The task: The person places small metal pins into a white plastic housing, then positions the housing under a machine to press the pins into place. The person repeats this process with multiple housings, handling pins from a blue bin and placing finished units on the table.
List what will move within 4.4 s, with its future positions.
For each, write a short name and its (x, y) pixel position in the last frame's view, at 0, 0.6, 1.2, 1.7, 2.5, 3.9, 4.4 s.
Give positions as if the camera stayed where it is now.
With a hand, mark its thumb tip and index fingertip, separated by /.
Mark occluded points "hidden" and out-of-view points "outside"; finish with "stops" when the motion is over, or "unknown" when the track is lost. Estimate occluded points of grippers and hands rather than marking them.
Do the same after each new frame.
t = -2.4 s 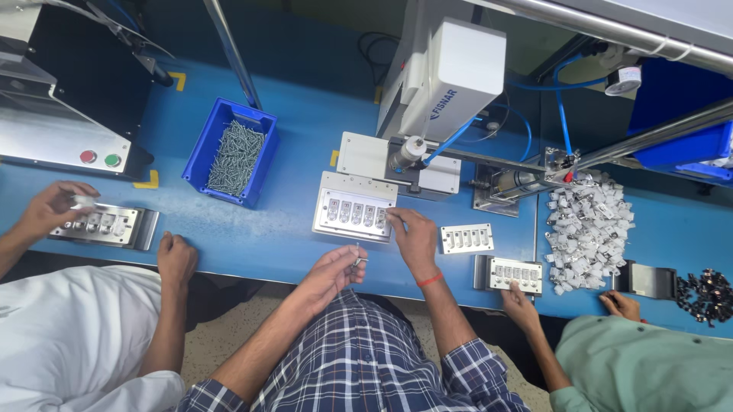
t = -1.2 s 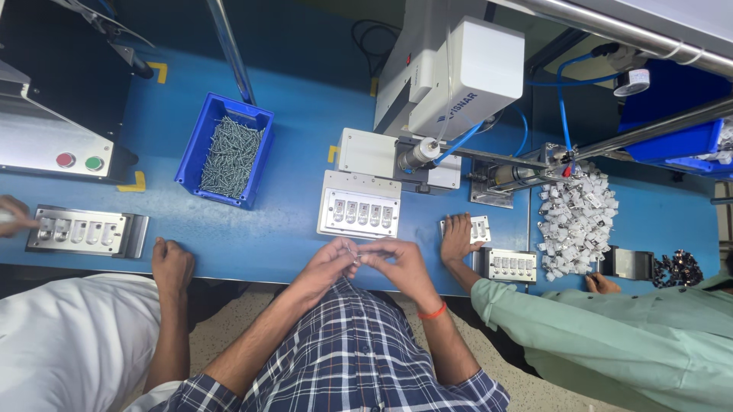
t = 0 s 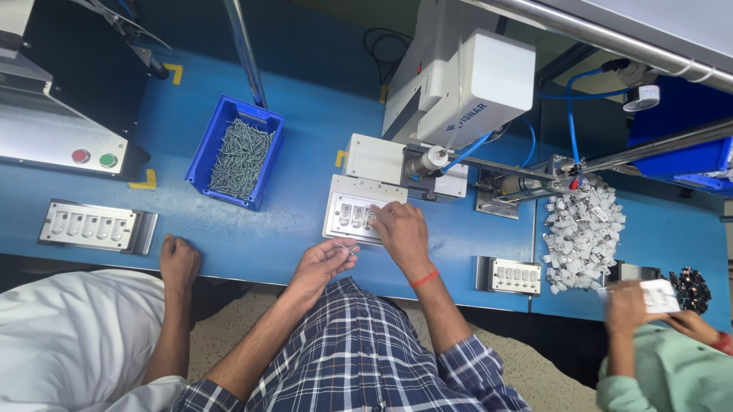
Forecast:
bunch of small metal pins: (348, 251) (349, 261) (369, 264) (358, 251) (346, 249) (343, 253) (336, 246)
left hand: (345, 250)/(354, 245) (360, 265)/(362, 260) (369, 264)/(375, 271) (367, 256)/(365, 247) (349, 243)/(355, 243) (343, 248)/(355, 242) (339, 244)/(347, 236)
right hand: (372, 222)/(372, 211) (361, 257)/(363, 254) (376, 251)/(372, 250) (366, 247)/(366, 240) (394, 220)/(394, 215) (364, 217)/(366, 212) (363, 217)/(363, 212)

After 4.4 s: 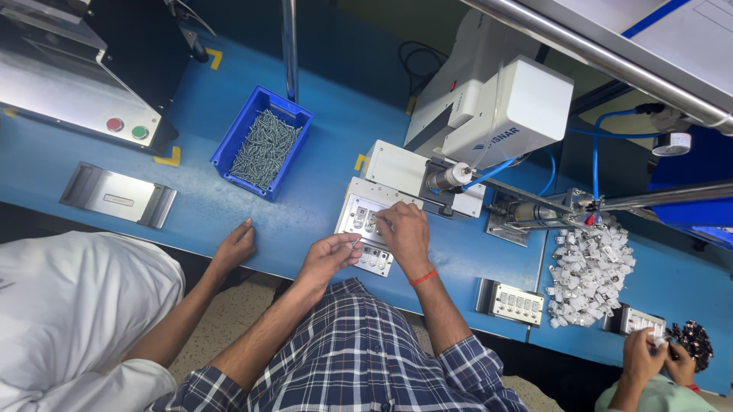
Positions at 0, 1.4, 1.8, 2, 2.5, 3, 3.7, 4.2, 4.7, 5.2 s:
five-slot metal fixture plate with white housings: (373, 222) (373, 222) (370, 221) (346, 219) (256, 158) (251, 155) (230, 153) (194, 165) (155, 178) (114, 192)
five-slot metal fixture plate: (366, 257) (366, 257) (366, 257) (366, 257) (362, 262) (360, 259) (480, 253) (524, 261) stops
five-slot metal fixture plate with white housings: (518, 304) (518, 304) (518, 304) (518, 304) (518, 304) (518, 304) (518, 304) (518, 304) (518, 303) (397, 237)
bunch of small metal pins: (347, 247) (326, 254) hidden hidden hidden hidden hidden hidden hidden hidden
left hand: (350, 246)/(359, 238) (320, 232)/(329, 242) (343, 239)/(347, 246) (345, 233)/(351, 231) (239, 144)/(253, 160) (243, 162)/(245, 166) (327, 241)/(331, 254) stops
right hand: (378, 222)/(379, 217) (360, 220)/(365, 210) (372, 245)/(377, 201) (346, 245)/(354, 198) (352, 287)/(344, 263) (366, 275)/(373, 249) (493, 265)/(490, 253) (454, 281)/(478, 259) (511, 312)/(509, 284) (398, 263)/(398, 212)

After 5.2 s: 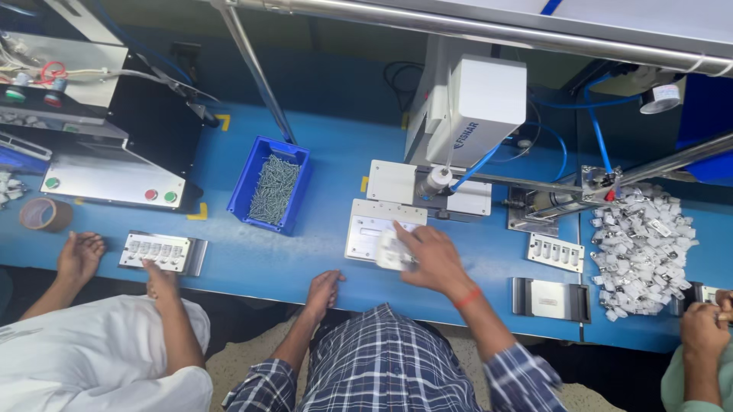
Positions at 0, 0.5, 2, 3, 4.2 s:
five-slot metal fixture plate with white housings: (403, 248) (379, 239) (380, 238) (389, 239) (389, 239)
left hand: (341, 263)/(348, 274) (341, 264)/(348, 273) (362, 262)/(361, 217) (357, 261)/(334, 230) (330, 254)/(331, 258)
right hand: (406, 274)/(395, 224) (388, 265)/(389, 220) (398, 263)/(395, 220) (441, 242)/(459, 218) (429, 282)/(432, 256)

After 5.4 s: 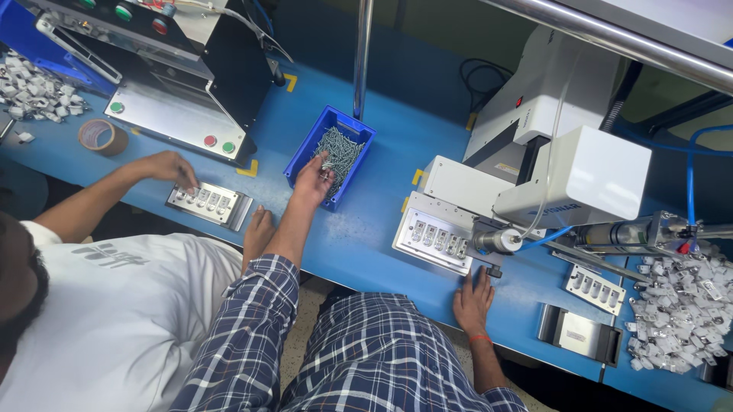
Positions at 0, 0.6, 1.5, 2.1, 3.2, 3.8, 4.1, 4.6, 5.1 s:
bunch of small metal pins: (325, 173) (328, 167) (330, 169) (370, 229) (417, 276) (417, 278) (421, 279) (440, 281) (444, 283)
left hand: (323, 145)/(331, 142) (333, 148)/(340, 144) (333, 149)/(340, 141) (372, 212)/(377, 214) (420, 271)/(428, 271) (424, 280)/(427, 276) (428, 281)/(431, 276) (440, 289)/(443, 277) (446, 287)/(449, 278)
right hand: (455, 284)/(469, 256) (455, 284)/(469, 256) (455, 283)/(469, 260) (440, 295)/(444, 283) (483, 293)/(483, 288) (496, 260)/(499, 256) (493, 256)/(496, 252) (454, 291)/(456, 284) (459, 289)/(458, 284)

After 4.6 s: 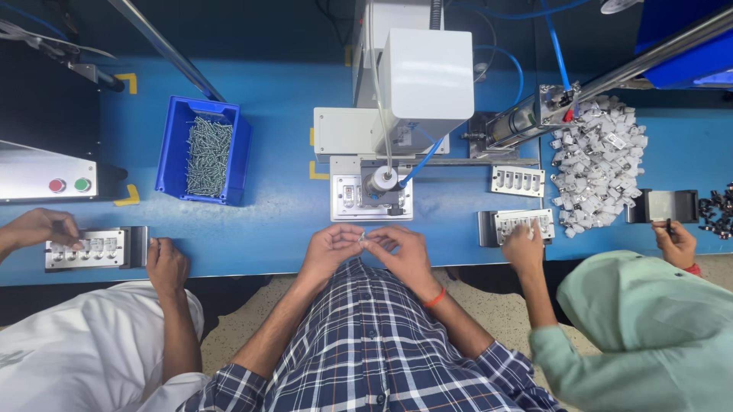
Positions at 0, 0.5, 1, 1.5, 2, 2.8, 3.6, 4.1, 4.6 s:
bunch of small metal pins: (356, 238) (361, 238) (349, 234) (351, 239) (352, 237) (354, 239) (353, 238) (346, 235) (330, 231)
left hand: (361, 244)/(361, 232) (365, 241)/(366, 231) (356, 234)/(360, 227) (354, 237)/(360, 233) (358, 240)/(363, 235) (358, 241)/(363, 236) (357, 246)/(358, 235) (350, 242)/(349, 233) (331, 223)/(340, 223)
right hand: (368, 244)/(369, 236) (375, 239)/(374, 233) (402, 197)/(405, 190) (402, 195)/(405, 187) (415, 204)/(417, 192) (408, 193)/(411, 187) (360, 241)/(359, 230) (353, 234)/(353, 230) (353, 216)/(352, 210)

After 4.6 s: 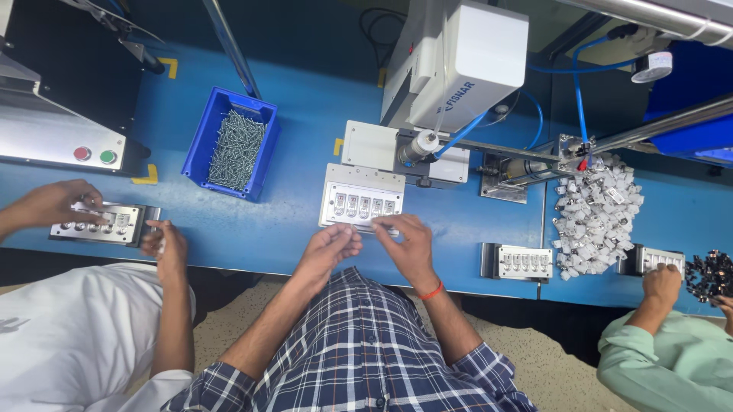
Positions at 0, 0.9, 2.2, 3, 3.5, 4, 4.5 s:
bunch of small metal pins: (347, 238) (335, 241) (326, 237) (335, 239) hidden hidden hidden
left hand: (350, 231)/(357, 232) (341, 239)/(345, 239) (330, 229)/(338, 232) (338, 243)/(338, 232) (300, 236)/(304, 235) (279, 229)/(291, 234) (281, 231)/(292, 235)
right hand: (376, 227)/(376, 221) (366, 213)/(366, 205) (359, 201)/(360, 198) (342, 248)/(339, 240) (413, 178)/(413, 176) (404, 171)/(407, 168) (406, 170)/(410, 167)

